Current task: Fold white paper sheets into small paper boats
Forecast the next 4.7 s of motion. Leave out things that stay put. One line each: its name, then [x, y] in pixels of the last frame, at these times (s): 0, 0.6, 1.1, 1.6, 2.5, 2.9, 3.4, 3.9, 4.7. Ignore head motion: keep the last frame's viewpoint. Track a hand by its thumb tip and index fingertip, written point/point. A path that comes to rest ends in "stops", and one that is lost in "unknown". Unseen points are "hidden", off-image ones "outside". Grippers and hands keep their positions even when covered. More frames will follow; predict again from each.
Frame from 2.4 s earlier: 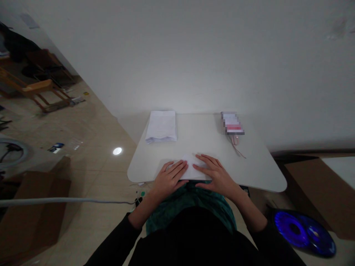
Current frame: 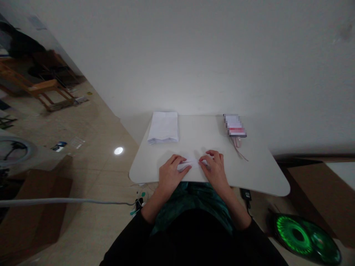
folded white paper sheet: [192, 163] [192, 161] [192, 161] [192, 162] [192, 169] [198, 164] [197, 109] [196, 114] [193, 115]
left hand: [189, 166]/[186, 161] [189, 165]/[186, 163] [184, 168]/[184, 164] [177, 171]/[183, 170] [179, 188]/[185, 185] [187, 172]/[191, 171] [197, 111]/[198, 120] [198, 117]/[195, 123] [196, 112]/[178, 103]
right hand: [202, 162]/[199, 161] [198, 165]/[194, 167] [206, 163]/[202, 163] [207, 163]/[203, 162] [208, 169]/[207, 166] [211, 166]/[208, 166] [204, 119]/[201, 121] [199, 121]/[200, 122] [202, 119]/[201, 121]

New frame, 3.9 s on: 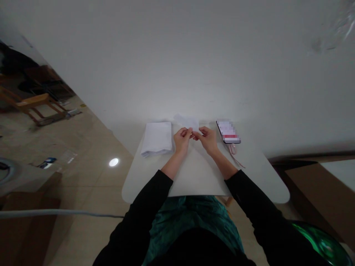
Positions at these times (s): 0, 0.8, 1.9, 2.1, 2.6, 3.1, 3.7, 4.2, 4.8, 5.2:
left hand: [192, 127]/[190, 133] [189, 123]/[171, 115] [189, 126]/[173, 117] [186, 125]/[171, 117] [189, 128]/[185, 122] [191, 127]/[184, 120] [191, 126]/[188, 123] [192, 127]/[183, 123] [190, 127]/[190, 128] [192, 128]/[190, 128]
right hand: [193, 132]/[195, 132] [197, 130]/[195, 131] [196, 130]/[195, 132] [197, 129]/[195, 133] [197, 130]/[195, 131] [197, 131]/[194, 132] [192, 134]/[191, 136] [191, 137]/[189, 139] [195, 131]/[194, 134] [202, 125]/[196, 132]

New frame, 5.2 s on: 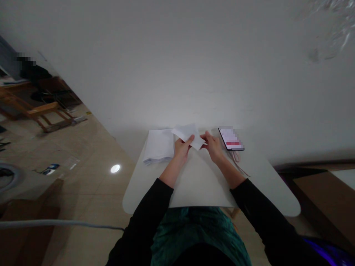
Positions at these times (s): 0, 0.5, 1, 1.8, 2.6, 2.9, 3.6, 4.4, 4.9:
left hand: [195, 135]/[192, 135] [193, 135]/[189, 135] [193, 134]/[189, 136] [194, 135]/[190, 136] [198, 137]/[191, 134] [196, 137]/[188, 133] [194, 135]/[188, 134] [183, 131]/[181, 130] [184, 130]/[182, 129]
right hand: [204, 132]/[199, 139] [199, 139]/[197, 139] [197, 138]/[195, 142] [196, 139]/[196, 141] [201, 137]/[200, 139] [200, 136]/[198, 140] [199, 137]/[195, 139] [202, 135]/[200, 137] [203, 135]/[201, 136]

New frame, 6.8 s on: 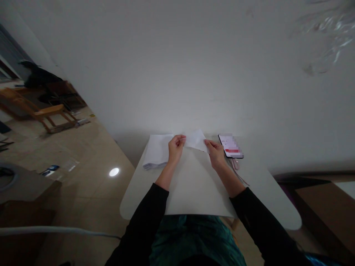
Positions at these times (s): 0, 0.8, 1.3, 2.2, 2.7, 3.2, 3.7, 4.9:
folded white paper sheet: [196, 140] [199, 142] [199, 142] [199, 139] [200, 136] [198, 135] [192, 139] [189, 137]
left hand: [186, 139]/[185, 137] [189, 142]/[189, 141] [191, 143]/[191, 141] [187, 146]/[190, 138] [191, 143]/[189, 142] [187, 138]/[186, 137] [181, 133]/[188, 135] [194, 142]/[196, 140]
right hand: [205, 141]/[202, 142] [208, 139]/[206, 141] [209, 139]/[207, 140] [209, 148]/[208, 140] [210, 141]/[210, 141] [210, 139]/[212, 134] [202, 143]/[200, 141] [198, 147]/[199, 147]

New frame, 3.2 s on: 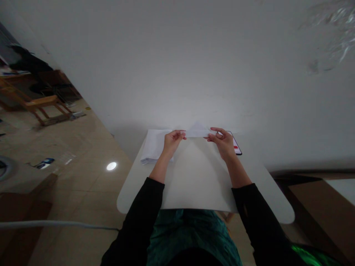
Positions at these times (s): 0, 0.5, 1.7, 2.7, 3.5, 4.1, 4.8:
folded white paper sheet: [197, 131] [191, 135] [188, 132] [191, 134] [192, 140] [193, 149] [193, 150]
left hand: [186, 133]/[185, 132] [180, 128]/[187, 130] [193, 138]/[194, 136] [199, 142]/[196, 137] [181, 146]/[177, 128] [183, 154]/[183, 148] [183, 153]/[184, 148]
right hand: [210, 135]/[211, 130] [201, 139]/[199, 137] [197, 143]/[198, 142] [199, 141]/[200, 142] [202, 137]/[203, 139] [201, 141]/[201, 144] [200, 143]/[199, 145]

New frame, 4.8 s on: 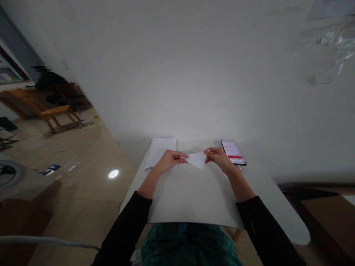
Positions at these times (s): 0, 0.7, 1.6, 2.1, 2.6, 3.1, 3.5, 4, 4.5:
folded white paper sheet: [197, 160] [196, 160] [195, 156] [181, 159] [178, 159] [179, 160] [185, 170] [187, 171] [191, 169]
left hand: [187, 162]/[188, 157] [187, 160]/[187, 158] [185, 153]/[183, 158] [174, 145]/[171, 153] [170, 143]/[167, 152] [175, 144]/[181, 145] [185, 151]/[190, 153] [187, 153]/[194, 153] [191, 156]/[193, 159]
right hand: [204, 152]/[204, 154] [203, 151]/[202, 153] [204, 148]/[204, 149] [191, 160]/[193, 161] [189, 159]/[190, 165] [186, 163]/[186, 168] [185, 164]/[192, 172] [185, 164]/[188, 169] [192, 155]/[193, 162]

